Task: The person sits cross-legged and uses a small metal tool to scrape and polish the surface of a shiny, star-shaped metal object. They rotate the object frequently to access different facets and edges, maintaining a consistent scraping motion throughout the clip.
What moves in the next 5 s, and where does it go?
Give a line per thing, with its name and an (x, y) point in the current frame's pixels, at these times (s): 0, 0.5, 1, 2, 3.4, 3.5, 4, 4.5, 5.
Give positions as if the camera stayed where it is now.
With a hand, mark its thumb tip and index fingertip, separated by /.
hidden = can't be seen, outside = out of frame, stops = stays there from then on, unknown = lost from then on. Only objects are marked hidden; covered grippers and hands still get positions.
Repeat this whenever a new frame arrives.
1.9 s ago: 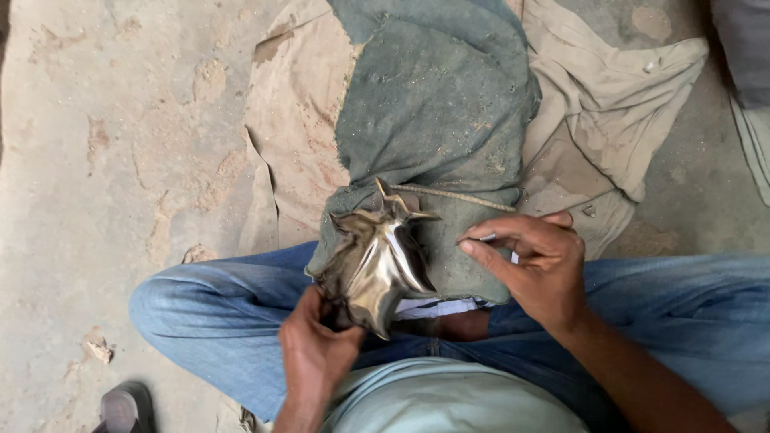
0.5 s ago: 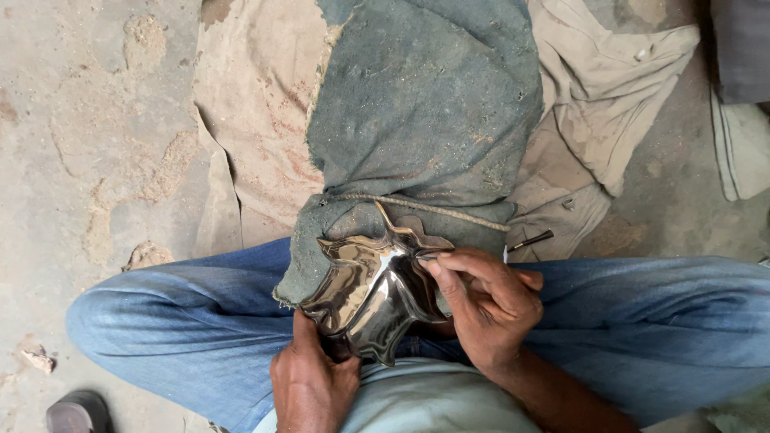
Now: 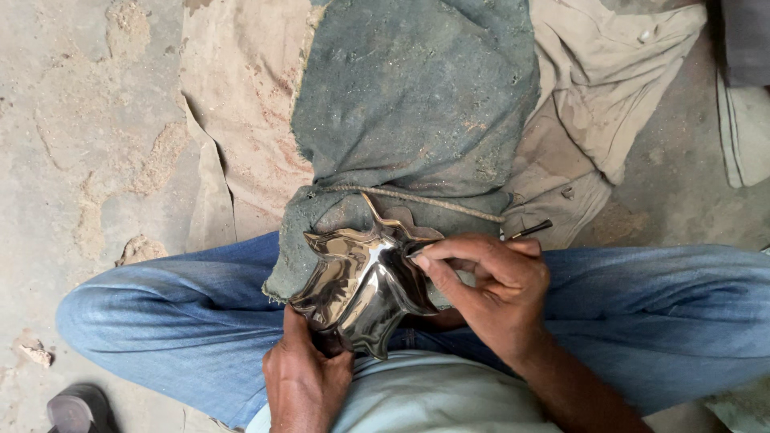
shiny leaf-shaped metal ornament: (367, 280) (358, 279) (350, 278) (355, 269) (371, 272) (371, 271) stops
small metal scraper with wooden handle: (455, 250) (463, 265) (456, 280) (472, 264) (455, 254) (455, 255) (463, 278) (465, 294) (468, 302)
left hand: (343, 338)/(307, 291) (338, 338)/(305, 298) (329, 343)/(302, 303) (328, 337)/(298, 300) (341, 334)/(309, 298) (340, 335)/(307, 300) (336, 339)/(305, 306) (333, 337)/(305, 308) (332, 334)/(305, 310)
right hand: (424, 261)/(431, 251) (432, 275)/(437, 269) (431, 288)/(435, 280) (446, 277)/(454, 267) (426, 264)/(430, 254) (427, 266)/(432, 260) (433, 285)/(441, 278) (436, 302)/(445, 296) (436, 309)/(443, 305)

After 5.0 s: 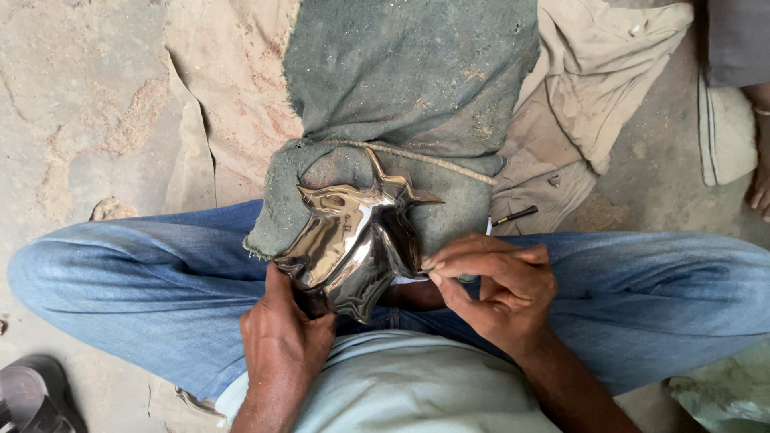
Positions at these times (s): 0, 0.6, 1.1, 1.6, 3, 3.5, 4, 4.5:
shiny leaf-shaped metal ornament: (357, 242) (329, 239) (300, 151) (338, 136) (383, 141) (392, 147) (392, 150) (392, 131)
small metal scraper with wooden handle: (467, 266) (478, 262) (477, 241) (422, 226) (461, 232) (466, 235) (464, 232) (466, 223)
left hand: (321, 306)/(294, 279) (281, 311)/(235, 258) (133, 87)/(127, 15) (315, 2)/outside outside outside outside outside
right hand: (433, 274)/(442, 268) (457, 265)/(466, 258) (437, 257)/(459, 224) (383, 234)/(395, 222) (418, 234)/(428, 225) (424, 235)/(433, 226) (424, 236)/(433, 226) (431, 230)/(444, 223)

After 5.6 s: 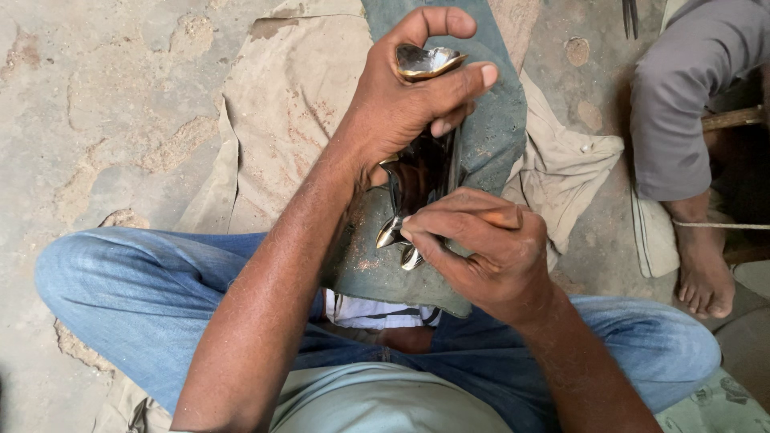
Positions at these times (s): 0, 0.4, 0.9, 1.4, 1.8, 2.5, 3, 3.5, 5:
shiny leaf-shaped metal ornament: (421, 166) (408, 162) (397, 157) (396, 157) (397, 157) (397, 161) (395, 190) (397, 189) (395, 168)
small metal scraper with wooden handle: (445, 225) (445, 237) (434, 236) (433, 235) (434, 237) (437, 248) (441, 251) (439, 252) (434, 237)
left hand: (486, 75)/(472, 31) (456, 62)/(440, 25) (419, 55)/(407, 34) (419, 54)/(406, 33) (421, 53)/(407, 33) (428, 53)/(413, 28) (423, 91)/(400, 51) (427, 93)/(402, 51) (426, 67)/(413, 33)
right hand: (409, 237)/(412, 222) (411, 237)/(422, 232) (403, 235)/(412, 229) (400, 235)/(408, 228) (400, 238)/(408, 229) (406, 240)/(417, 240) (414, 252)/(424, 244) (409, 257)/(419, 244) (401, 240)/(418, 226)

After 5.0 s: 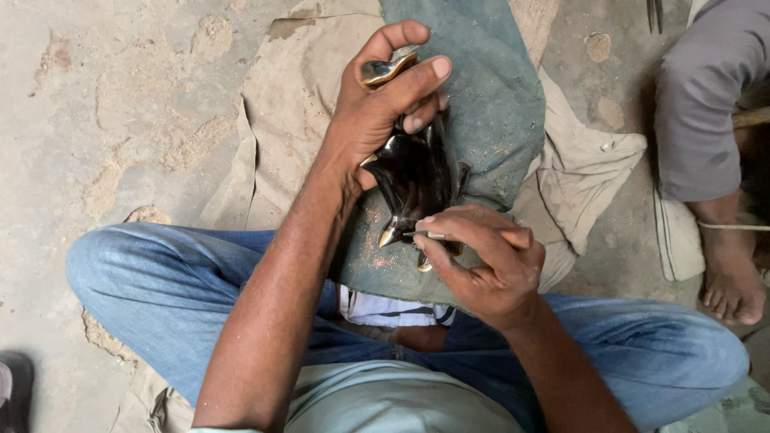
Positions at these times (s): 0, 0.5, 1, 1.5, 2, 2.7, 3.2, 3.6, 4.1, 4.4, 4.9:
shiny leaf-shaped metal ornament: (411, 168) (411, 162) (414, 161) (414, 160) (414, 161) (393, 198) (393, 223) (405, 244) (414, 240) stops
small metal scraper with wooden handle: (450, 237) (448, 227) (449, 233) (450, 242) (449, 246) (501, 229) (505, 230) (499, 246) (509, 225) (513, 228) (514, 221)
left hand: (444, 69)/(431, 35) (445, 63)/(434, 33) (444, 62)/(433, 32) (445, 58)/(433, 29) (442, 61)/(433, 32) (382, 148)/(365, 126) (373, 186)/(350, 155) (377, 218)/(338, 204) (390, 203)/(351, 186) (396, 207)/(355, 191) (400, 206)/(361, 188)
right hand: (417, 240)/(434, 225) (416, 228)/(420, 221) (420, 232)/(424, 229) (418, 241)/(424, 238) (417, 245)/(420, 241) (517, 227)/(523, 216) (507, 227)/(513, 218) (472, 240)/(487, 229) (478, 220)/(487, 204) stops

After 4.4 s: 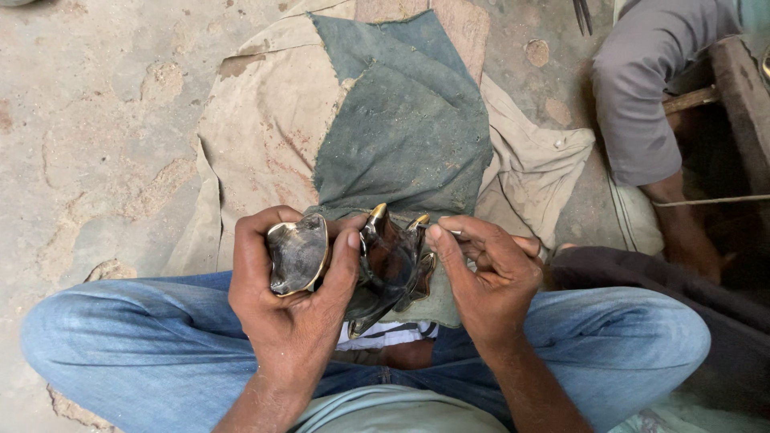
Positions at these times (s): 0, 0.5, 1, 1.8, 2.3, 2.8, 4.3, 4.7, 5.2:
shiny leaf-shaped metal ornament: (373, 265) (374, 265) (374, 261) (348, 235) (343, 234) (336, 228) (334, 232) stops
small metal scraper with wooden handle: (467, 237) (467, 230) (467, 228) (441, 219) (436, 220) (434, 230) (428, 243) stops
left hand: (349, 233)/(306, 223) (352, 232)/(311, 219) (351, 227)/(310, 215) (317, 176)/(292, 164) (312, 175)/(287, 164) (298, 164)/(287, 157) (290, 169)/(285, 170) stops
right hand: (436, 232)/(442, 219) (432, 230)/(439, 218) (436, 231)/(443, 219) (419, 223)/(424, 212) (414, 223)/(418, 214) (409, 236)/(416, 227) (405, 251)/(411, 240) (400, 248)/(405, 238) (397, 249)/(403, 238)

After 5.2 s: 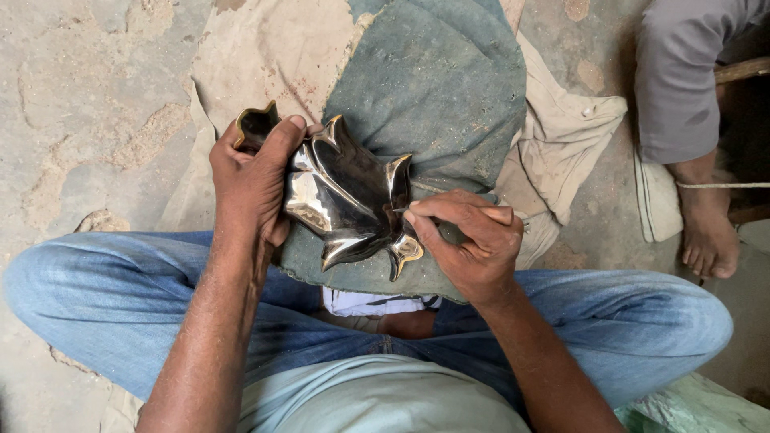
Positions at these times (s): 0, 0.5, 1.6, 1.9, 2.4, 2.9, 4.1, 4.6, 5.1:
shiny leaf-shaped metal ornament: (338, 195) (337, 195) (337, 193) (342, 205) (352, 207) (348, 207) (336, 199) stops
small metal scraper with wooden handle: (439, 212) (438, 218) (450, 206) (457, 194) (466, 189) (463, 186) (451, 200) (451, 199) (449, 205)
left hand: (293, 119)/(290, 121) (291, 119)/(289, 124) (293, 121)/(289, 124) (297, 144)/(276, 128) (312, 146)/(284, 130) (310, 148)/(280, 134) (294, 133)/(274, 121) stops
right hand: (409, 216)/(416, 205) (409, 224)/(416, 218) (419, 212)/(429, 201) (425, 196)/(436, 189) (435, 190)/(444, 175) (433, 184)/(441, 173) (422, 202)/(431, 193) (421, 199)/(430, 190) (420, 210)/(426, 202)

